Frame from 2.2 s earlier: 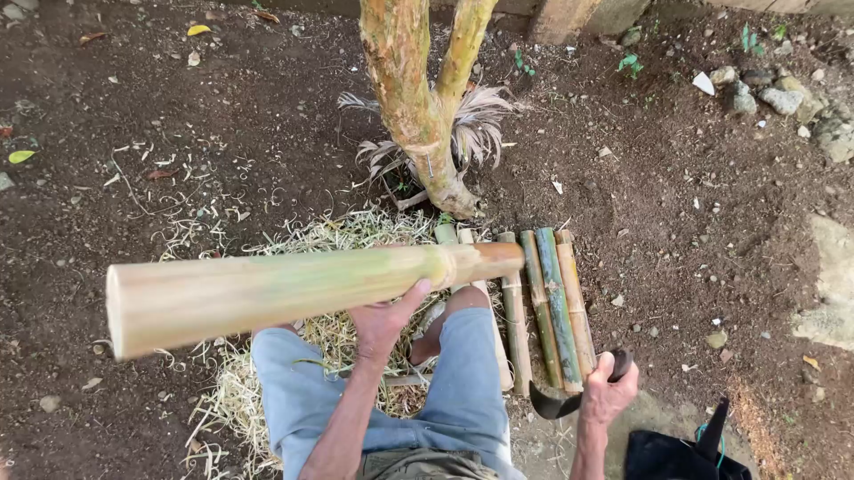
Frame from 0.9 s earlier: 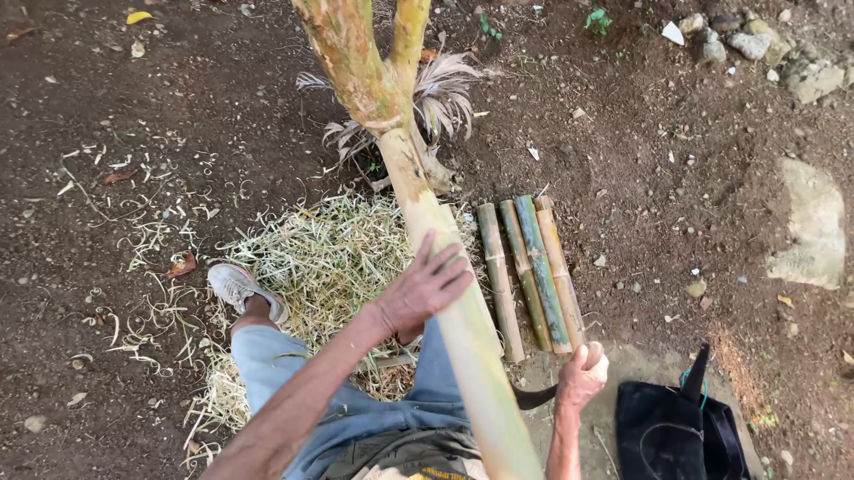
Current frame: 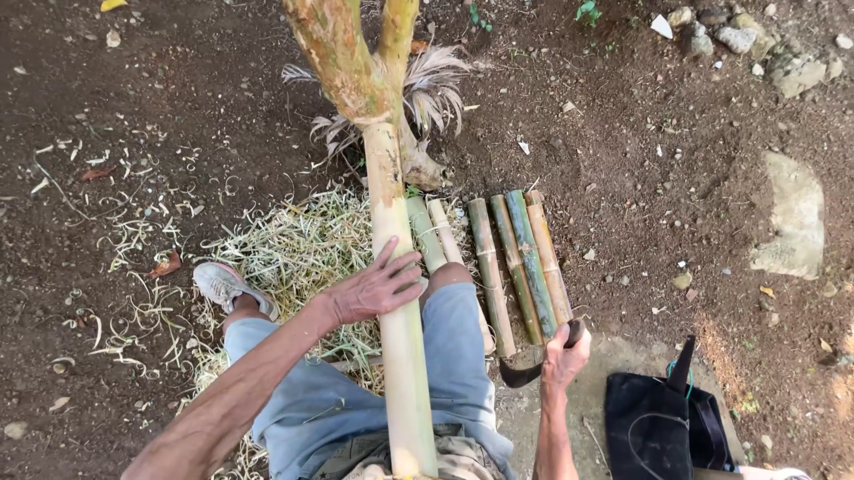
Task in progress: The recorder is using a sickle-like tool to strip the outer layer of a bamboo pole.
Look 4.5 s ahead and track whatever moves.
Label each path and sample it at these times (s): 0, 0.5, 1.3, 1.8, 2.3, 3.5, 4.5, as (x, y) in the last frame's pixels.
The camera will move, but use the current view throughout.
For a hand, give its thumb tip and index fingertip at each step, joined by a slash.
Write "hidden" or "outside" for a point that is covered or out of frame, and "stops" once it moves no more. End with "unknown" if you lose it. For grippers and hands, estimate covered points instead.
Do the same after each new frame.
curved sickle with dark handle: (531, 372) (547, 353) (506, 294) (505, 292) (436, 262) (396, 225) (394, 203)
left hand: (395, 297)/(421, 284) (382, 294)/(368, 260) (420, 340)/(400, 312) (424, 335)/(401, 312) (390, 308)/(373, 291) (322, 192)/(337, 209) (322, 170)/(337, 183)
right hand: (565, 325)/(568, 325) (584, 324)/(587, 325) (583, 269)/(570, 272) (583, 280)/(575, 278) (520, 234)/(508, 232) (458, 180)/(449, 189) (456, 163)/(447, 171)

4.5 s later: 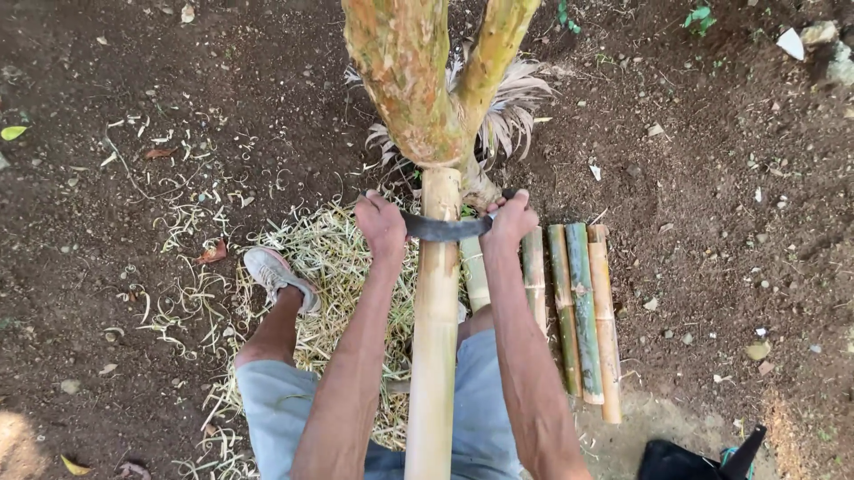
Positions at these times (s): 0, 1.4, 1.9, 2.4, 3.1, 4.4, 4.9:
curved sickle with dark handle: (447, 231) (444, 278) (446, 200) (445, 276) (443, 239) (443, 260) (447, 205)
left hand: (374, 188)/(388, 203) (365, 250)/(383, 262) (368, 167)/(383, 184) (371, 242)/(388, 253) (367, 203)/(381, 217) (369, 225)/(382, 233) (371, 163)/(378, 175)
right hand: (523, 190)/(511, 198) (508, 232)/(509, 230) (514, 156)/(512, 161) (507, 236)/(505, 243) (504, 197)/(500, 200) (500, 220)/(494, 222) (503, 168)/(498, 171)

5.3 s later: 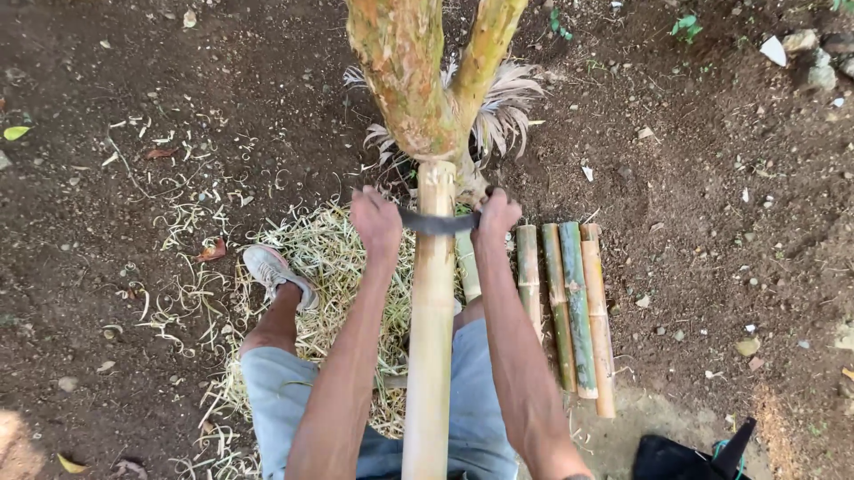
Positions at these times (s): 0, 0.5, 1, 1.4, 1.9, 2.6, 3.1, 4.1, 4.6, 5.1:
curved sickle with dark handle: (440, 225) (438, 250) (443, 239) (433, 265) (444, 213) (439, 266) (442, 209) (443, 252) (446, 217) (438, 282)
left hand: (371, 189)/(386, 197) (369, 218)/(383, 225) (379, 213)/(391, 216) (357, 235)/(370, 244) (371, 183)/(382, 198) (367, 244)/(379, 253) (371, 188)/(382, 202) (372, 226)/(386, 236) (378, 198)/(392, 208) (367, 261)/(380, 271)
right hand: (495, 191)/(492, 190) (491, 207)/(485, 204) (499, 198)/(496, 195) (494, 217)/(489, 218) (504, 178)/(503, 181) (504, 214)/(504, 217) (503, 169)/(504, 175) (512, 201)/(513, 203) (511, 176)/(510, 182) (502, 225)/(504, 225)

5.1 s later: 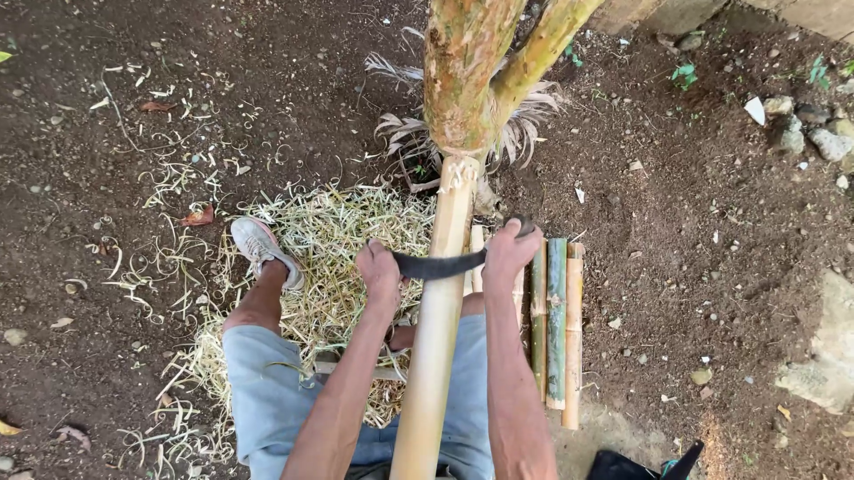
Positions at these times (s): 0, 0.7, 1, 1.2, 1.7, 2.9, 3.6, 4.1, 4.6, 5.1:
long peeled bamboo pole: (438, 317) (438, 317) (438, 317) (438, 317) (438, 317) (438, 317) (429, 333) (430, 323) (420, 322) (420, 322)
curved sickle with dark handle: (444, 268) (456, 200) (457, 204) (456, 189) (444, 270) (446, 235) (411, 290) (416, 286) (432, 293) (434, 278)
left hand: (375, 239)/(386, 250) (389, 158)/(399, 177) (390, 165)/(402, 177) (391, 154)/(395, 167) (370, 232)/(383, 242) (378, 195)/(387, 203) (443, 379)/(430, 344) (450, 373)/(423, 334) (375, 243)/(379, 252) (379, 232)/(378, 241)
right hand: (515, 220)/(516, 221) (524, 167)/(523, 171) (525, 163)/(525, 162) (519, 147)/(514, 153) (510, 227)/(505, 229) (513, 198)/(518, 195) (486, 251)/(483, 250) (487, 254)/(480, 256) (493, 269)/(489, 267) (491, 251)/(485, 252)

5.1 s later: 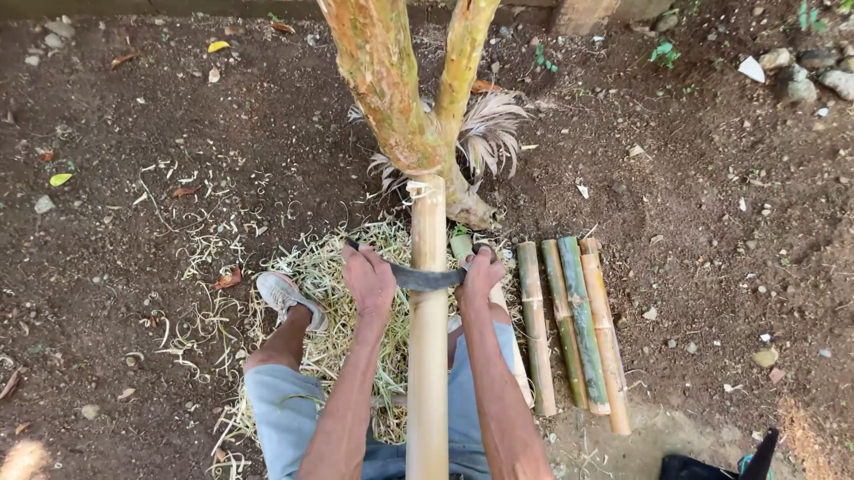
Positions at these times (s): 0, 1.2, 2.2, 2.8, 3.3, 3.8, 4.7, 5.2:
curved sickle with dark handle: (430, 280) (434, 282) (433, 211) (429, 297) (429, 237) (432, 223) (431, 237) (434, 211)
left hand: (365, 244)/(367, 254) (365, 252)/(372, 258) (372, 177)/(374, 189) (361, 272)/(367, 278) (365, 212)/(375, 218) (369, 194)/(370, 204) (368, 214)/(375, 218) (371, 185)/(373, 199)
right hand: (485, 247)/(479, 249) (488, 237)/(484, 240) (491, 178)/(485, 184) (488, 257)/(485, 257) (479, 200)/(476, 203) (487, 193)/(488, 199) (490, 197)/(488, 203) (485, 189)/(485, 199)

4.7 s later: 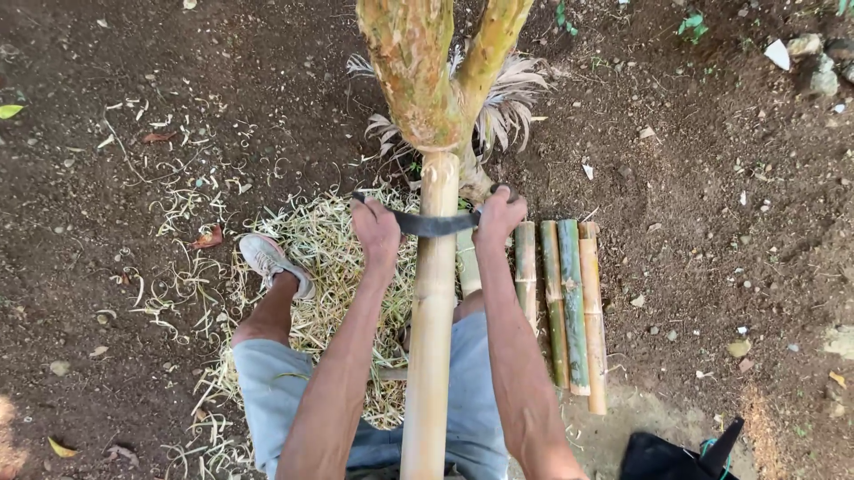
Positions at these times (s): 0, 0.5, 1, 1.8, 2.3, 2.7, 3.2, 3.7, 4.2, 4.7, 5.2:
curved sickle with dark handle: (439, 227) (443, 198) (441, 291) (442, 189) (438, 291) (442, 248) (442, 192) (450, 169) (468, 260) (476, 259) (494, 221)
left hand: (374, 199)/(381, 204) (379, 166)/(380, 181) (369, 264)/(377, 270) (376, 167)/(383, 181) (368, 269)/(375, 268) (372, 229)/(382, 234) (375, 164)/(383, 177) (381, 133)/(385, 143) (417, 179)/(415, 159) (416, 183)/(430, 161) (429, 184)/(432, 183)
right hand: (504, 187)/(502, 192) (498, 176)/(498, 186) (508, 247)/(507, 247) (506, 156)/(504, 166) (506, 239)/(508, 237) (508, 201)/(510, 202) (509, 148)/(511, 152) (512, 125)/(508, 132) (533, 196)/(526, 192) (550, 202)/(544, 200) (570, 195)/(568, 192)

